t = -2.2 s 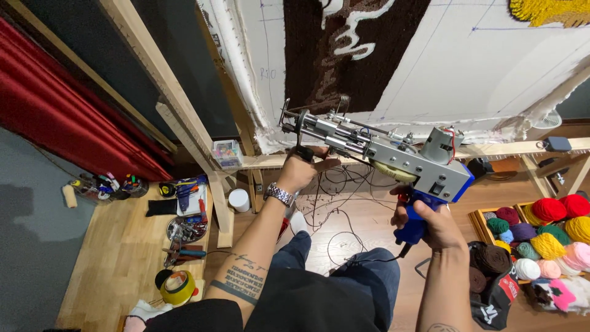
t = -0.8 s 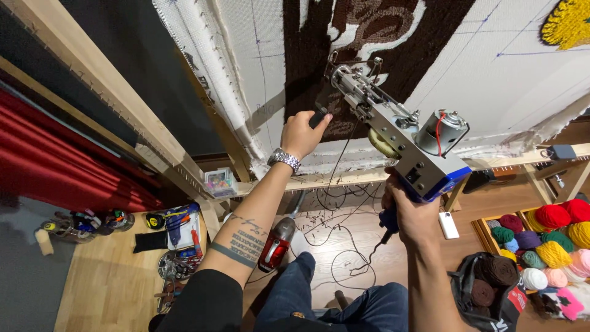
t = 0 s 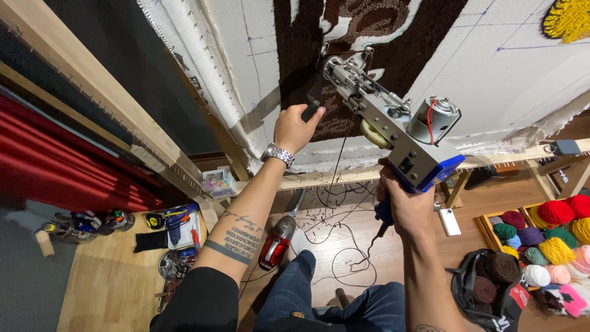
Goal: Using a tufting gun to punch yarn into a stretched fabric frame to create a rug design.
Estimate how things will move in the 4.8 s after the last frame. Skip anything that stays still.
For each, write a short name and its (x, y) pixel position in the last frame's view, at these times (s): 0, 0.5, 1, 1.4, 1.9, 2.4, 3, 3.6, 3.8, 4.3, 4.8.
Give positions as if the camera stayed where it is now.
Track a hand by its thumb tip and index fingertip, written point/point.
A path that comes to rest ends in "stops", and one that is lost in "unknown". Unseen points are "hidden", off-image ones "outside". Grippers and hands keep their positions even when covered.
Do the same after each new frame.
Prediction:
silver and blue tufting gun: (396, 134) (375, 124) (373, 121) (373, 120) (376, 117) (380, 114) (408, 130) (444, 132) (448, 137) (449, 142) (443, 147)
dark brown yarn strand: (340, 155) (340, 155) (340, 155) (340, 155) (340, 155) (344, 151) (349, 147) (361, 147) (370, 151) (387, 154) (387, 154)
left hand: (324, 108)/(312, 119) (308, 92)/(296, 103) (300, 84)/(291, 89) (298, 82)/(292, 84) (297, 77)/(292, 79) (298, 74)/(293, 77) (349, 115)/(354, 102) (384, 98)/(388, 103) (386, 104)/(388, 109) (327, 62)/(335, 71) (337, 100)/(337, 102)
right hand: (385, 176)/(385, 166) (359, 156)/(363, 149) (353, 155)/(356, 159) (354, 154)/(356, 151) (356, 153)/(359, 148) (360, 153)/(362, 146) (394, 179)/(397, 168) (427, 185)/(428, 174) (430, 187)/(428, 175) (434, 195)/(434, 187) (430, 199)/(431, 187)

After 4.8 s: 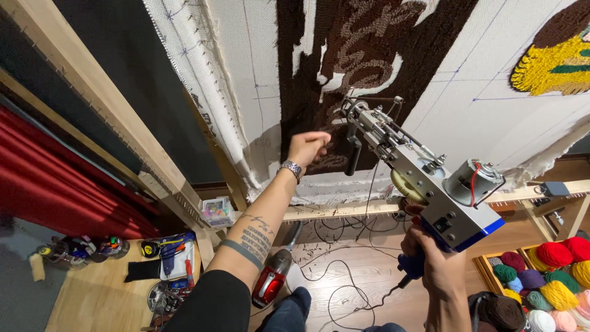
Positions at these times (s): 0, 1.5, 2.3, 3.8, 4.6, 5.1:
silver and blue tufting gun: (424, 183) (412, 188) (400, 175) (368, 162) (372, 162) (376, 157)
dark brown yarn strand: (372, 189) (350, 193) (345, 189) (340, 182) (346, 189) hidden
left hand: (329, 135)/(329, 137) (360, 165)/(352, 172) (353, 150)/(350, 150) (335, 138)/(327, 147) (336, 134)/(322, 136) (336, 128)/(322, 126)
right hand: (414, 231)/(415, 220) (406, 232)/(405, 224) (389, 216)/(386, 203) (353, 196)/(354, 187) (356, 195)/(358, 186) (358, 190)/(358, 182)

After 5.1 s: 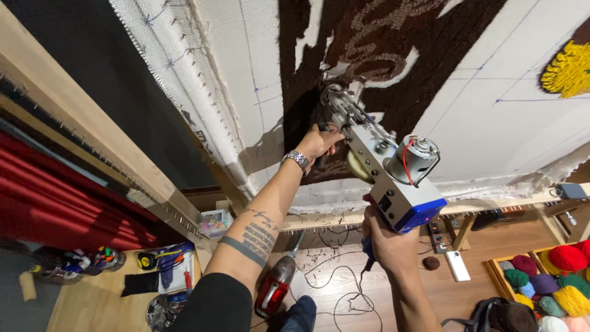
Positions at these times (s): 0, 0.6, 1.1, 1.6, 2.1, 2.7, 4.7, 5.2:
silver and blue tufting gun: (385, 168) (390, 168) (401, 175) (442, 193) (461, 213) (282, 259) (278, 231) (300, 247)
dark brown yarn strand: hidden hidden (350, 213) (381, 192) hidden hidden (539, 242) (529, 238)
left hand: (341, 135)/(325, 131) (344, 128)/(329, 127) (353, 139)/(348, 142) (386, 155)/(384, 159) (374, 180)/(377, 182) (249, 240)/(254, 234) (230, 252)/(225, 251) (252, 257)/(247, 267)
right hand: (368, 210)/(368, 201) (371, 209)/(371, 200) (388, 225)/(390, 214) (437, 254)/(437, 237) (469, 288)/(455, 266) (341, 148)/(340, 149) outside unknown

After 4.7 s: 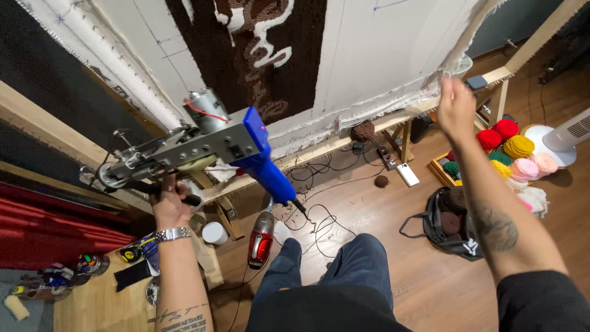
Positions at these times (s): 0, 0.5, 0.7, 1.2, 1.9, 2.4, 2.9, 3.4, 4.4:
silver and blue tufting gun: (207, 149) (228, 157) (232, 156) (236, 154) (280, 130) (312, 132) (316, 123) (311, 114) (281, 92)
dark brown yarn strand: (406, 103) (400, 103) (397, 103) (391, 104) (243, 170) (260, 169) (262, 157) (254, 147) (234, 124)
left hand: (171, 173)/(167, 174) (189, 171)/(189, 181) (193, 171)/(193, 178) (196, 170)/(191, 174) (223, 152)/(216, 149) (246, 142)/(245, 139) (258, 134)/(258, 135) (260, 121)/(259, 123) (242, 83)/(247, 94)

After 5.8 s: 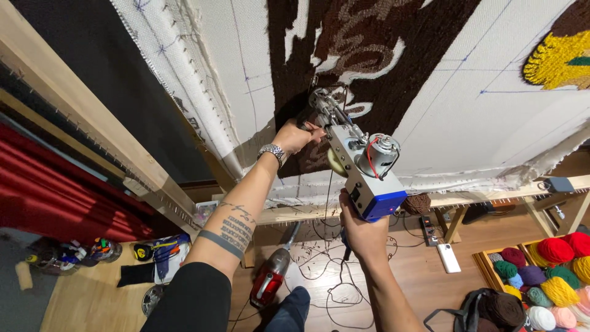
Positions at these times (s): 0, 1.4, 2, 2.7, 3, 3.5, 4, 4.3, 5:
silver and blue tufting gun: (360, 164) (361, 164) (362, 162) (366, 154) (366, 153) (369, 150) (411, 170) (428, 172) (428, 185)
dark brown yarn strand: (329, 189) (337, 183) (337, 183) (337, 183) (337, 183) (346, 189) (356, 194) (367, 208) (361, 209)
left hand: (325, 132)/(318, 140) (317, 127)/(290, 120) (318, 122)/(286, 111) (319, 115)/(286, 104) (320, 113)/(286, 101) (323, 113)/(301, 106) (361, 141)/(359, 147) (373, 138)/(376, 145) (372, 154)/(373, 157)
right hand: (341, 201)/(344, 199) (344, 201)/(347, 193) (346, 199)/(350, 190) (348, 197)/(353, 188) (351, 194)/(355, 184) (353, 193)/(358, 181) (398, 218)/(397, 201) (416, 223)/(417, 208) (417, 228)/(416, 214)

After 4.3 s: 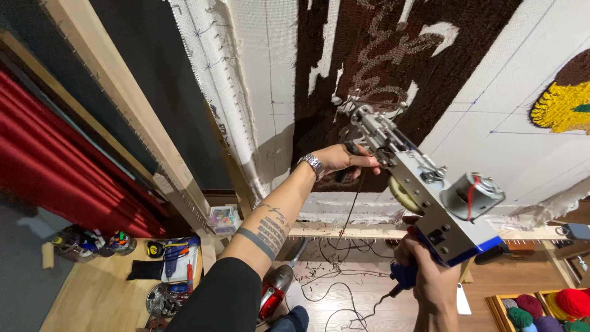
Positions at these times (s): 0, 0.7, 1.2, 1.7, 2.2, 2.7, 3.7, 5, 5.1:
silver and blue tufting gun: (424, 196) (425, 208) (410, 202) (401, 197) (397, 195) (386, 188) (362, 180) (374, 173) (375, 172)
dark brown yarn strand: (353, 203) (350, 208) (333, 203) (333, 201) (334, 196) (338, 197) (331, 189) (344, 195) (345, 195)
left hand: (376, 161)/(379, 168) (374, 176)/(376, 179) (360, 188)/(357, 188) (358, 181)/(360, 178) (359, 180)/(357, 177) (356, 173)/(351, 174) (332, 149)/(334, 148) (335, 139)/(340, 141) (335, 138)/(340, 138)
right hand: (410, 242)/(412, 229) (411, 247)/(411, 235) (400, 245)/(394, 230) (388, 236)/(384, 224) (386, 236)/(384, 223) (376, 229)/(376, 219) (351, 213)/(354, 203) (358, 209)/(360, 199) (357, 209)/(360, 200)

